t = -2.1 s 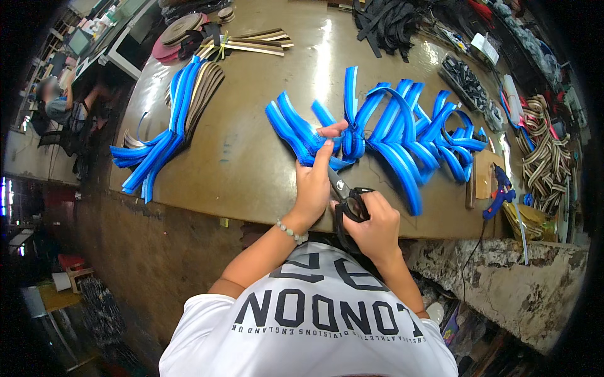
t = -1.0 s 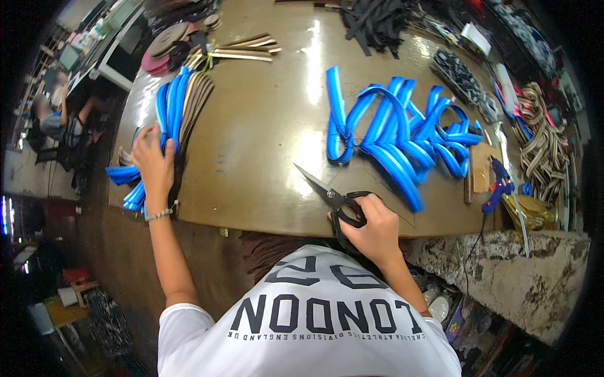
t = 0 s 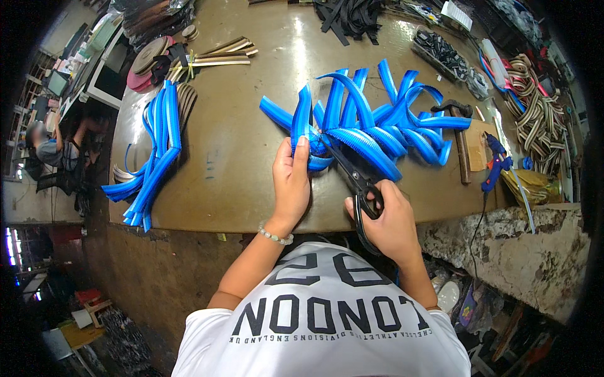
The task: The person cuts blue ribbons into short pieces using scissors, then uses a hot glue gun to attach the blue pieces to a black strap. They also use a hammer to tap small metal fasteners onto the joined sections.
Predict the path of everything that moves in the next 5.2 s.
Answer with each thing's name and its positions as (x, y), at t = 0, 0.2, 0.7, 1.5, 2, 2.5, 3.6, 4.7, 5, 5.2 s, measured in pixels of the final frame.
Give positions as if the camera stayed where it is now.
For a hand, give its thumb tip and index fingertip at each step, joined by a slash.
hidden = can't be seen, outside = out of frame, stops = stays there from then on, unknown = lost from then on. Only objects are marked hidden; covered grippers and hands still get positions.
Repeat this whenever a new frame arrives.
black-handled scissors: (360, 186) (357, 184) (347, 187) (336, 193) (334, 189) (327, 177) (322, 186) (393, 147) stops
blue ribbon piece: (307, 137) (305, 136) (292, 144) (292, 147) (289, 143) (291, 147) (282, 154) (47, 161) (161, 143) (150, 130)
left hand: (299, 138)/(312, 138) (297, 139)/(310, 140) (273, 135)/(299, 129) (271, 137)/(302, 137) (268, 132)/(300, 137) (274, 130)/(295, 130) (301, 143)/(307, 126) (69, 130)/(71, 133) (184, 153)/(163, 144) (159, 131)/(147, 140)
right hand: (347, 204)/(373, 197) (345, 204)/(372, 195) (336, 206)/(362, 192) (323, 212)/(354, 197) (321, 208)/(352, 190) (319, 195)/(347, 178) (317, 204)/(337, 190) (396, 145)/(374, 155) (392, 149)/(373, 156) (391, 150)/(371, 158)

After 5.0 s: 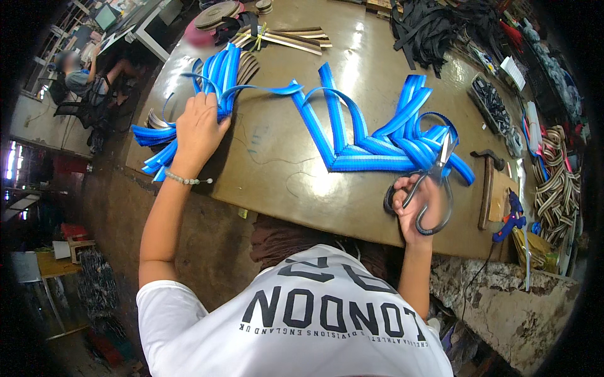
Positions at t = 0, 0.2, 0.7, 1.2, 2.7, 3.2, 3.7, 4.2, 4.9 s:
black-handled scissors: (431, 176) (431, 176) (431, 175) (429, 177) (414, 149) (423, 169) (350, 179) (347, 171) (344, 173)
blue ribbon piece: (212, 102) (205, 85) (131, 62) (157, 85) (202, 113) (202, 113) hidden hidden hidden
blue ribbon piece: (335, 163) (335, 163) (335, 163) (335, 163) (331, 145) (333, 127) stops
left hand: (229, 119)/(211, 103) (212, 89)/(194, 94) (140, 53)/(147, 64) (166, 76)/(163, 91) (315, 139)/(335, 153) (314, 123)/(319, 122) (318, 116)/(318, 105) (321, 121)/(318, 115) (313, 115)/(316, 108)
right hand: (431, 178)/(413, 180) (430, 179)/(410, 181) (429, 178)/(410, 180) (427, 180)/(409, 183) (396, 168)/(419, 158) (405, 167)/(420, 159) (366, 174)/(333, 203) (361, 161)/(336, 190) (359, 164)/(333, 193)

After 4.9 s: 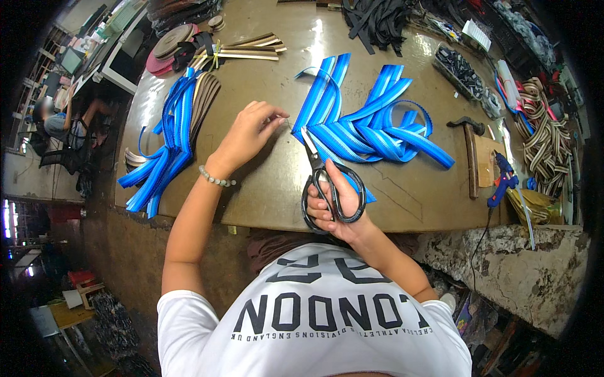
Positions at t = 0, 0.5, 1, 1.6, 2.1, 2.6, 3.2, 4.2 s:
black-handled scissors: (320, 172) (313, 179) (307, 170) (317, 157) (372, 181) (373, 159) (364, 179) (351, 185)
blue ribbon piece: (303, 130) (303, 130) (301, 126) (308, 123) (302, 139) (312, 130) (315, 145) (314, 144)
left hand: (279, 121)/(281, 114) (281, 123)/(276, 118) (269, 130)/(264, 127) (261, 148)/(258, 148) (204, 187)/(198, 178) (309, 124)/(319, 121) (306, 131)/(320, 125) (293, 129)/(323, 116)
right hand: (333, 159)/(312, 193) (329, 169)/(299, 210) (300, 168)/(295, 196) (313, 156)/(316, 188) (361, 188)/(361, 191) (364, 176)/(386, 170) (361, 199)/(381, 188) (345, 203)/(369, 187)

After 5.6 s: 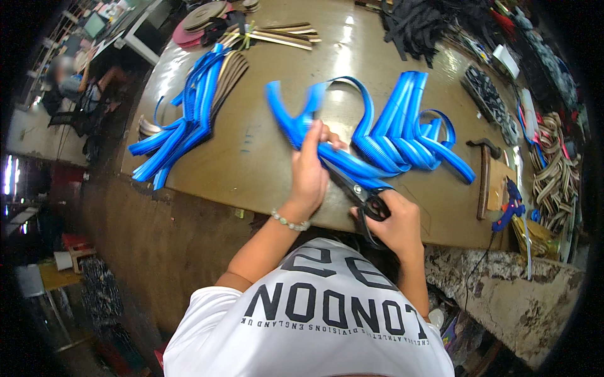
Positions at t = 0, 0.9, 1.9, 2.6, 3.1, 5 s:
black-handled scissors: (363, 198) (394, 194) (403, 186) (400, 195) (398, 181) (361, 197)
blue ribbon piece: (307, 139) (194, 119) hidden hidden hidden hidden
blue ribbon piece: (364, 141) (364, 141) (387, 149) (389, 150) (381, 149) (112, 118)
left hand: (316, 121)/(323, 129) (292, 112)/(275, 104) (377, 142)/(368, 125) (372, 138)/(370, 130) (364, 136)/(364, 128) (130, 105)/(134, 112)
right hand: (355, 211)/(376, 202) (370, 206)/(393, 199) (396, 196)/(415, 200) (383, 214)/(408, 209) (382, 197)/(407, 191) (361, 213)/(377, 203)

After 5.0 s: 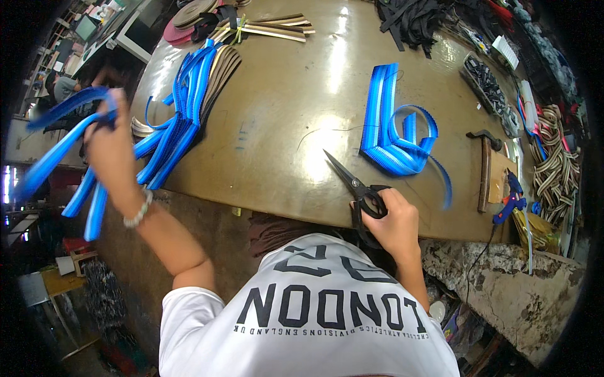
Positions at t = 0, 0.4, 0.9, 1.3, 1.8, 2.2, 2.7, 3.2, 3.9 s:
black-handled scissors: (361, 191) (367, 193) (412, 205) (399, 193) (392, 183) (381, 190) (366, 187) (357, 195) (392, 103)
blue ribbon piece: (102, 123) (176, 115) (191, 118) hidden hidden hidden hidden hidden hidden
blue ribbon piece: (377, 146) (377, 146) (389, 131) (366, 138) (357, 138) (353, 130) (354, 133) (346, 138) (309, 121)
curled blue ribbon strip: (425, 146) (425, 146) (424, 142) (392, 118) (396, 125) (396, 125) (396, 125) (396, 125) (383, 122)
left hand: (119, 108)/(125, 114) (178, 100)/(159, 106) (389, 124)/(386, 128) (371, 132)/(371, 120) (346, 126)/(356, 118) (324, 126)/(346, 124) (317, 125)/(352, 113) (330, 129)/(342, 127) (326, 119)/(335, 118)
right hand: (360, 208)/(376, 197) (361, 209)/(380, 201) (390, 216)/(408, 215) (382, 208)/(403, 203) (373, 201)/(397, 193) (365, 205)/(391, 196) (346, 206)/(375, 190) (350, 213)/(372, 201) (383, 126)/(396, 114)

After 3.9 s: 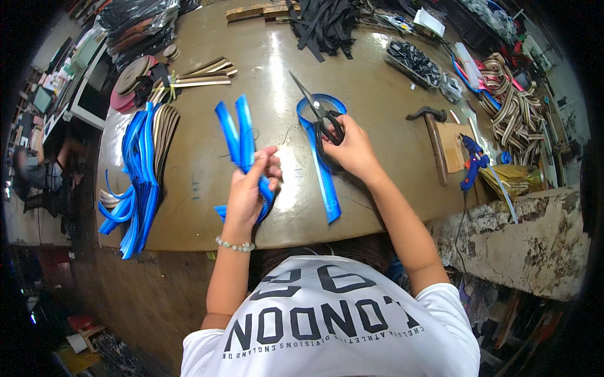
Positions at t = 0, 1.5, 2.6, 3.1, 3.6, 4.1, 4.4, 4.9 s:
black-handled scissors: (321, 115) (477, 40) (339, 118) (374, 116) stops
stack of blue and brown ribbons: (142, 177) (142, 177) (142, 177) (144, 175) (214, 162) (232, 158) (226, 154) (230, 136)
blue ribbon piece: (245, 158) (239, 121) (109, 168) (135, 173) hidden hidden hidden hidden
curled blue ribbon strip: (314, 137) (464, 58) hidden hidden hidden hidden hidden hidden
left hand: (262, 151)/(272, 147) (213, 122)/(222, 123) (137, 177)/(118, 181) (179, 183)/(154, 192) (251, 169)/(228, 160) (218, 228)/(210, 176) (212, 159)/(258, 108) (231, 145)/(220, 118)
right hand: (320, 139)/(331, 124) (469, 35)/(474, 37) (319, 119)/(330, 125) (375, 122)/(389, 114) (225, 145)/(227, 119) (228, 133)/(239, 107) (234, 122)/(258, 95) (384, 172)/(384, 168)

